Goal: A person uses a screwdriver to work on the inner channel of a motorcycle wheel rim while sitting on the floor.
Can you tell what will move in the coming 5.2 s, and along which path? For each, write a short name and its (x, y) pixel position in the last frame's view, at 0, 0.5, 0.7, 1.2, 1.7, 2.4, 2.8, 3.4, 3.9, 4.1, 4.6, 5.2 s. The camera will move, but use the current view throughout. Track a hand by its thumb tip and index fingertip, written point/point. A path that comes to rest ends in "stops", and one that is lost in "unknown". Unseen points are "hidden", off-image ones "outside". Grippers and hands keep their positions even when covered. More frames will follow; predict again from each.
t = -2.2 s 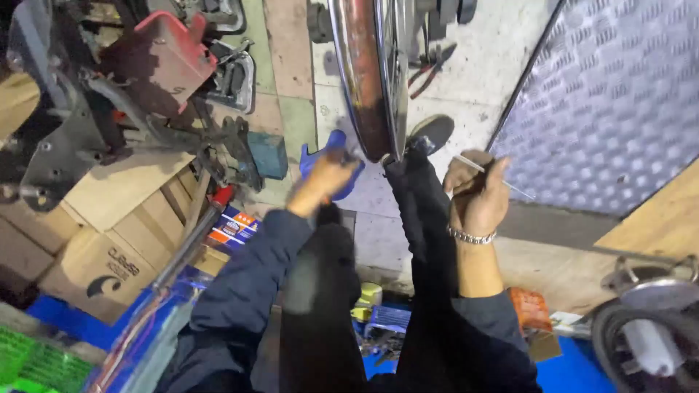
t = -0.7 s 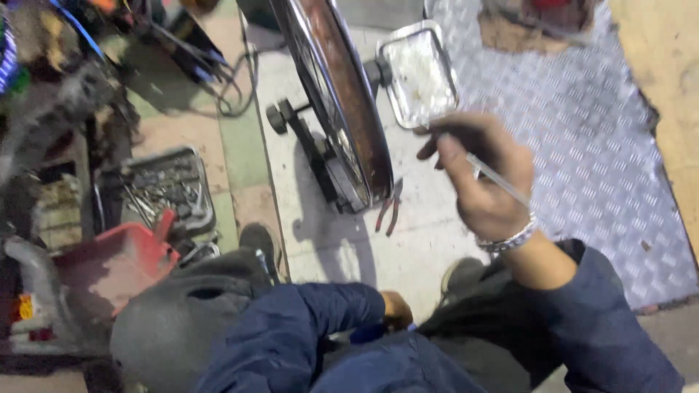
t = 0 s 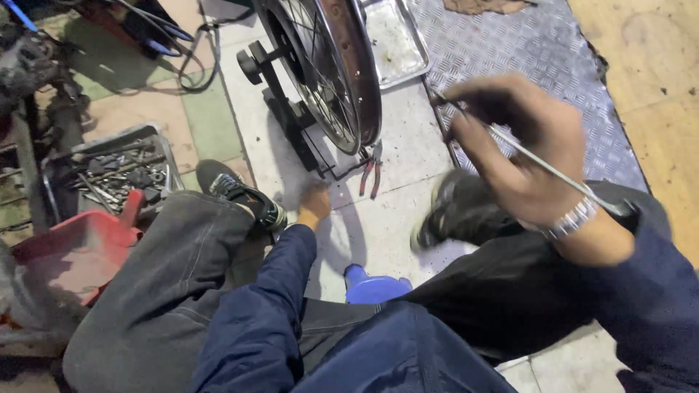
long metal spoke with bent end: (530, 156) (438, 132) (433, 118) (415, 45) (395, 34) (403, 35) (393, 35) (426, 34) (423, 36) (420, 42) (421, 41) (420, 47)
spoked motorcycle wheel with rusty rim: (333, 68) (333, 68) (325, 40) outside outside outside outside (332, 9) stops
left hand: (325, 198)/(331, 181) (362, 149)/(336, 121) (374, 102)/(353, 101) (361, 28)/(351, 13) (358, 53)/(349, 56) (358, 49)/(349, 56) (361, 55)/(356, 41) (364, 67)/(357, 66) (365, 71)/(358, 71) (364, 69)/(359, 62) (365, 69)/(360, 56) (366, 69)/(360, 67)
right hand: (452, 115)/(449, 97) (402, 108)/(409, 107) (392, 99)/(400, 96) (379, 28)/(389, 22) (357, 10)/(367, 19) (364, 16)/(370, 20) (358, 14)/(366, 24) (372, 23)/(384, 32) (368, 29)/(381, 33) (369, 29)/(381, 34) (370, 31)/(381, 37) (371, 35)/(379, 39)

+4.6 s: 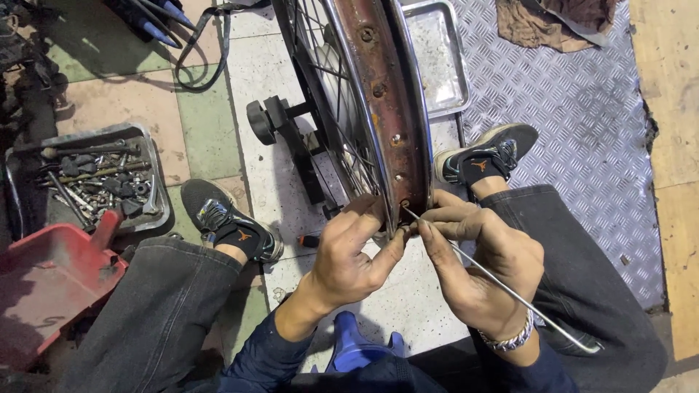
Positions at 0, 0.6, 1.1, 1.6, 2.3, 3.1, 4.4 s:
long metal spoke with bent end: (498, 282) (494, 283) (501, 283) (511, 274) (507, 275) (501, 281) hidden
spoked motorcycle wheel with rusty rim: (371, 112) (372, 110) (375, 113) (377, 112) (375, 112) (372, 120) (394, 134)
orange and black screwdriver: (309, 240) (309, 240) (309, 240) (309, 240) (309, 240) (309, 240) (355, 271)
left hand: (403, 234)/(400, 214) (404, 233)/(397, 225) (406, 233)/(402, 209) (409, 235)/(402, 226) (407, 234)/(403, 217) (405, 235)/(392, 232) (397, 228)/(398, 218)
right hand: (424, 225)/(439, 237) (424, 225)/(434, 234) (430, 224)/(441, 233) (440, 225)/(459, 239) (435, 224)/(447, 233) (432, 222)/(455, 246) (350, 308)/(356, 258)

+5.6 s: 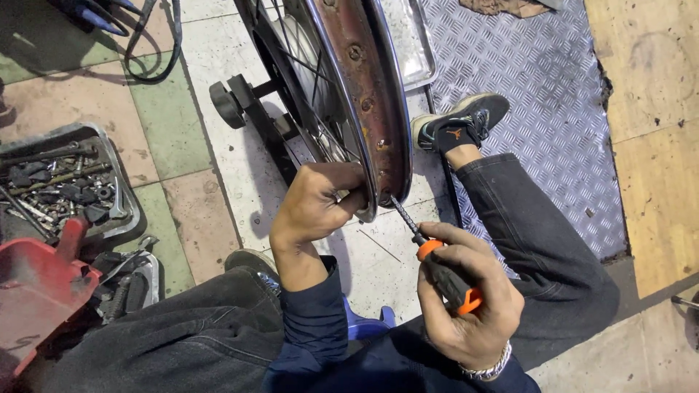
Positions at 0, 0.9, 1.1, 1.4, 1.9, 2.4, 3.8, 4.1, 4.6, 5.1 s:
spoked motorcycle wheel with rusty rim: (352, 104) (355, 119) (340, 119) (330, 119) (332, 125) (331, 121) (322, 136) (324, 134) (340, 144) (327, 133)
orange and black screwdriver: (435, 260) (387, 252) (386, 254) (384, 254) (388, 248) (381, 249) (383, 253) (392, 255) (381, 253) (384, 249)
left hand: (367, 193)/(377, 189) (366, 201)/(370, 189) (370, 198)/(366, 193) (366, 201)/(367, 208) (348, 205)/(355, 209) (355, 200)/(361, 204) (382, 219)/(373, 234) (399, 224)/(389, 220) (387, 224)/(377, 220) (393, 220)/(384, 217)
right hand: (424, 263)/(441, 255) (403, 254)/(385, 252) (403, 252)/(386, 252) (405, 247)/(374, 254) (394, 249)/(393, 238) (380, 254)/(385, 237) (402, 247)/(379, 252) (412, 246)/(385, 253) (400, 254)/(376, 245) (405, 246)/(381, 247)

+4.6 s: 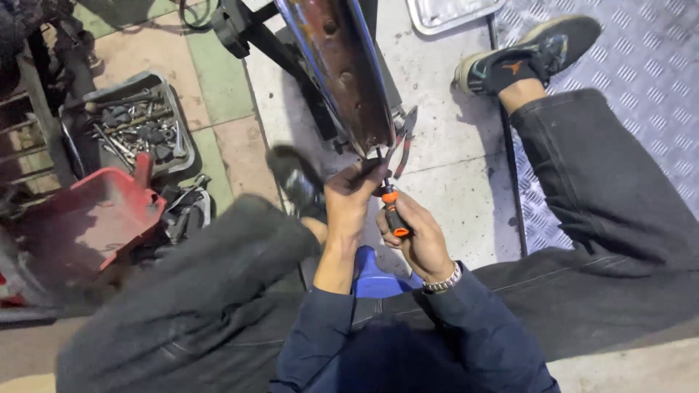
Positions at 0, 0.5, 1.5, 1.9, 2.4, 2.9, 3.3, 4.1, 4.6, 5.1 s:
spoked motorcycle wheel with rusty rim: (339, 72) (326, 61) (326, 69) stops
orange and black screwdriver: (391, 202) (399, 196) (394, 190) (393, 190) (390, 190) (390, 190) (388, 190) (388, 191) (398, 190) (399, 184)
right hand: (400, 200)/(380, 190) (410, 193)/(387, 194) (404, 188)/(387, 186) (383, 194)/(390, 184) (397, 189)/(386, 188) (396, 190)/(384, 189) (389, 200)/(386, 193) (396, 193)/(382, 189) (416, 180)/(394, 185) (401, 181)/(400, 181)

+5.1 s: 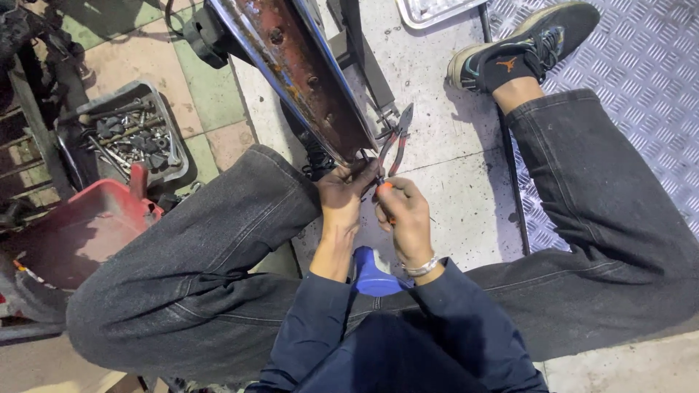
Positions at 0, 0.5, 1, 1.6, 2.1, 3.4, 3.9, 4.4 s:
right hand: (386, 187)/(385, 185) (381, 201)/(375, 197) (390, 195)/(368, 202) (386, 195)/(376, 191) (365, 204)/(383, 188) (388, 189)/(372, 192) (374, 190)/(381, 180) (373, 198)/(376, 193)

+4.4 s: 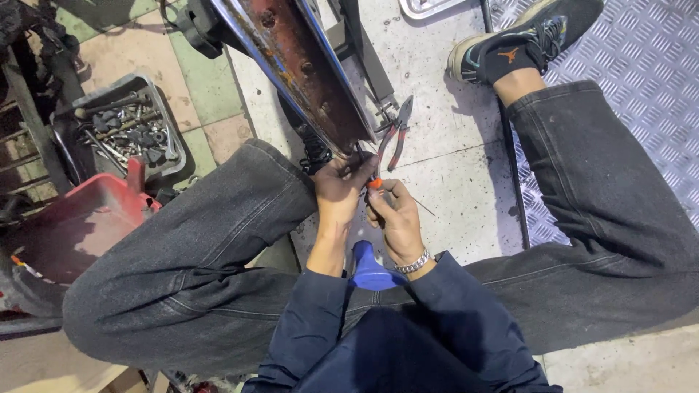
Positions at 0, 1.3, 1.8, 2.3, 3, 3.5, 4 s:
spoked motorcycle wheel with rusty rim: (298, 69) (316, 82) stops
orange and black screwdriver: (376, 186) hidden (441, 226) stops
left hand: (381, 160)/(370, 158) (365, 162)/(364, 166) (375, 162)/(377, 164) (372, 159)/(370, 164) stops
right hand: (372, 192)/(375, 187) (381, 171)/(377, 168) (375, 178)/(372, 175) (375, 178)/(371, 177) (376, 178)/(374, 175) (375, 176)/(368, 179) (361, 181)/(367, 182)

